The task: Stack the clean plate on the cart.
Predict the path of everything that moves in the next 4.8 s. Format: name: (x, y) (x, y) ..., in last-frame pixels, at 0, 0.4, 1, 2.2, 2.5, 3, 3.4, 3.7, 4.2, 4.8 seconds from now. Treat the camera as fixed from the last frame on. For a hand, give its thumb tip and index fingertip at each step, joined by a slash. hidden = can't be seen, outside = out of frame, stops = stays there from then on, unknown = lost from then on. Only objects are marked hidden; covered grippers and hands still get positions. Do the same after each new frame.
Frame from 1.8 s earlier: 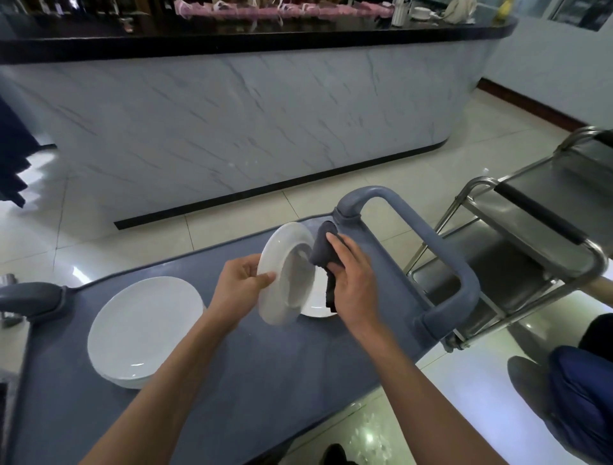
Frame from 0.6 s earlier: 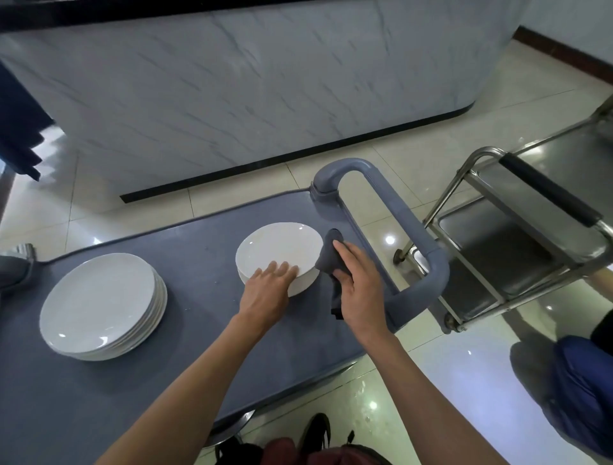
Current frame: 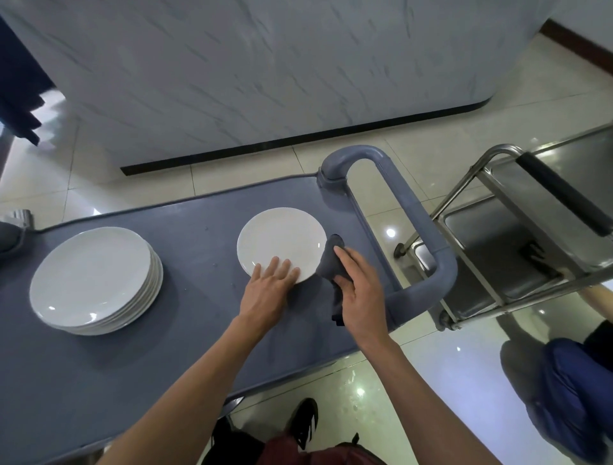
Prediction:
white round plate: (282, 244) (297, 244) stops
white round plate: (90, 276) (90, 276) (90, 276) (90, 276) (90, 274) (80, 275) (73, 277) (67, 280) (89, 276) (171, 246)
dark gray cloth: (331, 266) (323, 263) (259, 252) (87, 272) (82, 273) (77, 271) (70, 272) (69, 274) (74, 267) (140, 215)
left hand: (277, 292)/(292, 274) (276, 289)/(273, 299) (210, 279)/(216, 268) (40, 285)/(42, 279) (38, 287)/(43, 280) (32, 284)/(30, 275) (40, 312)/(31, 275) (38, 321)/(36, 271) (52, 319)/(58, 265) (132, 285)/(137, 237)
right hand: (340, 276)/(339, 248) (332, 272)/(329, 244) (271, 262)/(262, 234) (92, 288)/(72, 268) (90, 292)/(83, 265) (81, 287)/(79, 264) (74, 288)/(71, 263) (78, 291)/(61, 269) (78, 288)/(62, 265) (143, 235)/(119, 205)

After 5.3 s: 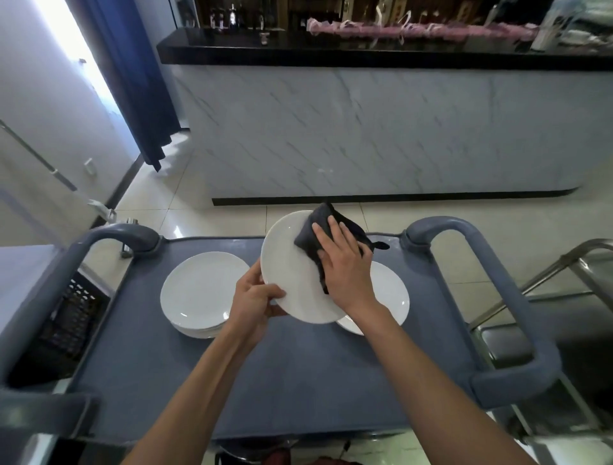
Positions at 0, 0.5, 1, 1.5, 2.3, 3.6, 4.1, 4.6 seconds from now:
white round plate: (310, 268) (318, 250) (310, 245) (303, 247) (322, 268) (324, 276) (317, 279) (284, 253)
dark gray cloth: (328, 237) (326, 254) (312, 252) (332, 241) (326, 225) (300, 252) (318, 220) (322, 236)
left hand: (283, 296)/(287, 260) (295, 284)/(295, 251) (289, 282)/(289, 249) (283, 284)/(283, 256) (293, 297)/(297, 265) (289, 307)/(294, 268) (285, 308)/(291, 268) (263, 288)/(264, 257)
right hand: (324, 251)/(317, 226) (321, 273)/(318, 244) (308, 270)/(303, 241) (333, 261)/(328, 234) (324, 243)/(317, 215) (291, 274)/(280, 248) (309, 239)/(303, 210) (324, 253)/(323, 224)

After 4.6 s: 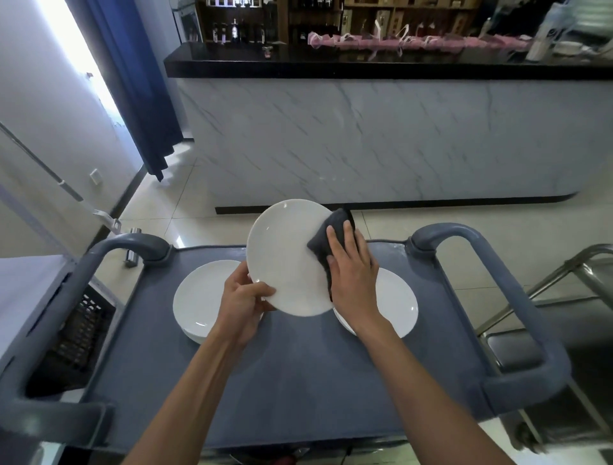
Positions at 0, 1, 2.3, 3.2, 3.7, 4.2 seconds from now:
white round plate: (296, 257) (267, 235) (259, 256) (279, 254) (294, 253) (298, 269)
dark gray cloth: (331, 241) (275, 253) (302, 230) (311, 254) (328, 254) (319, 266)
left hand: (276, 292)/(276, 261) (245, 277)/(248, 245) (223, 266)/(249, 246) (249, 247)/(280, 233) (244, 260)/(248, 245) (276, 264)/(281, 266)
right hand: (334, 257)/(333, 229) (264, 269)/(269, 242) (303, 238)/(315, 201) (319, 260)/(320, 238) (337, 263)/(337, 239) (329, 277)/(323, 257)

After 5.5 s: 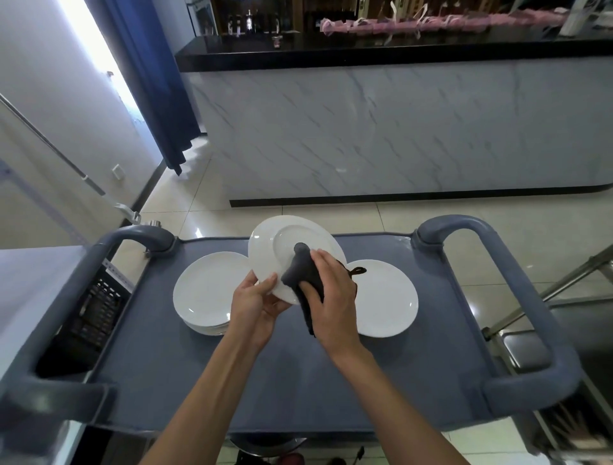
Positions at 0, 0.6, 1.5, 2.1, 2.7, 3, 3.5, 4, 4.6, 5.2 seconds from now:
white round plate: (296, 260) (296, 258) (302, 269) (305, 275) (309, 277) (308, 277) (297, 272) (295, 262) (285, 252) (264, 228)
dark gray cloth: (305, 275) (310, 277) (335, 244) (314, 237) (291, 246) (290, 240) (307, 230) (307, 243) (295, 260) (293, 243)
left hand: (276, 278)/(281, 263) (275, 280)/(278, 263) (280, 295)/(286, 273) (286, 294)/(294, 274) (290, 294)/(296, 276) (290, 292)/(295, 273) (279, 291)/(285, 270) (279, 285)/(279, 261) (265, 269)/(268, 253) (242, 252)/(247, 237)
right hand: (307, 280)/(315, 252) (310, 294)/(312, 264) (338, 245)/(350, 219) (314, 243)/(317, 215) (287, 260)/(285, 229) (287, 250)/(287, 221) (309, 235)/(311, 209) (308, 258)/(305, 230) (296, 278)/(289, 251) (293, 258)/(302, 230)

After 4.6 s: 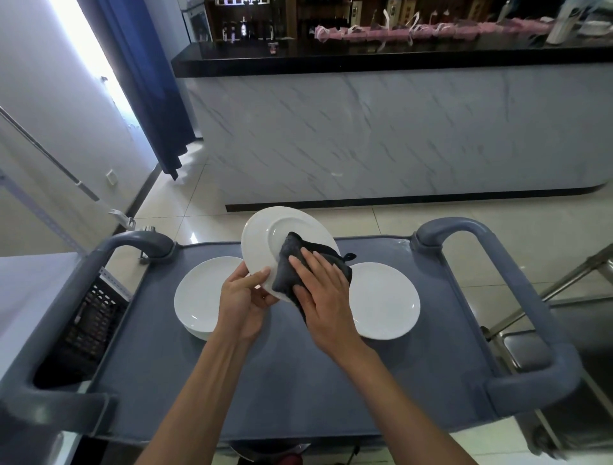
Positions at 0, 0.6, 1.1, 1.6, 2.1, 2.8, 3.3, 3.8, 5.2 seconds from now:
white round plate: (290, 255) (272, 233) (268, 236) (263, 253) (253, 256) (258, 258) (248, 255) (251, 237) (366, 266)
dark gray cloth: (301, 264) (298, 246) (307, 234) (298, 225) (253, 217) (232, 223) (255, 216) (285, 227) (421, 291)
left hand: (271, 273)/(273, 256) (247, 256)/(252, 241) (235, 258)/(243, 242) (222, 267)/(247, 255) (224, 266)/(240, 255) (218, 266)/(232, 252) (213, 264)/(226, 248) (216, 252)/(228, 237) (343, 283)/(363, 268)
right hand: (301, 282)/(294, 254) (298, 261)/(306, 234) (306, 242)/(321, 216) (297, 229)/(311, 203) (243, 226)/(256, 199) (221, 234)/(233, 205) (249, 226)/(263, 199) (284, 242)/(294, 213) (424, 304)/(437, 275)

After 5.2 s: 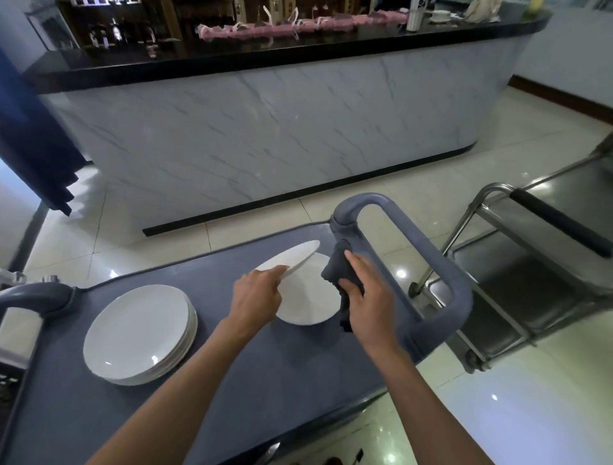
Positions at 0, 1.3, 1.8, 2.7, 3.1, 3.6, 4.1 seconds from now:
white round plate: (290, 260) (307, 287) stops
dark gray cloth: (339, 270) (354, 293) (315, 292) (125, 302) (130, 332) (129, 333) (121, 334)
left hand: (270, 282)/(287, 263) (317, 328)/(322, 313) (272, 319)/(273, 322) (83, 349)/(86, 341) (93, 348)/(90, 346) (94, 350)/(90, 347) (92, 361)/(91, 345)
right hand: (344, 281)/(349, 252) (358, 303)/(362, 278) (320, 300)/(322, 274) (133, 310)/(126, 287) (135, 350)/(124, 326) (133, 347)/(127, 321) (127, 350)/(123, 322)

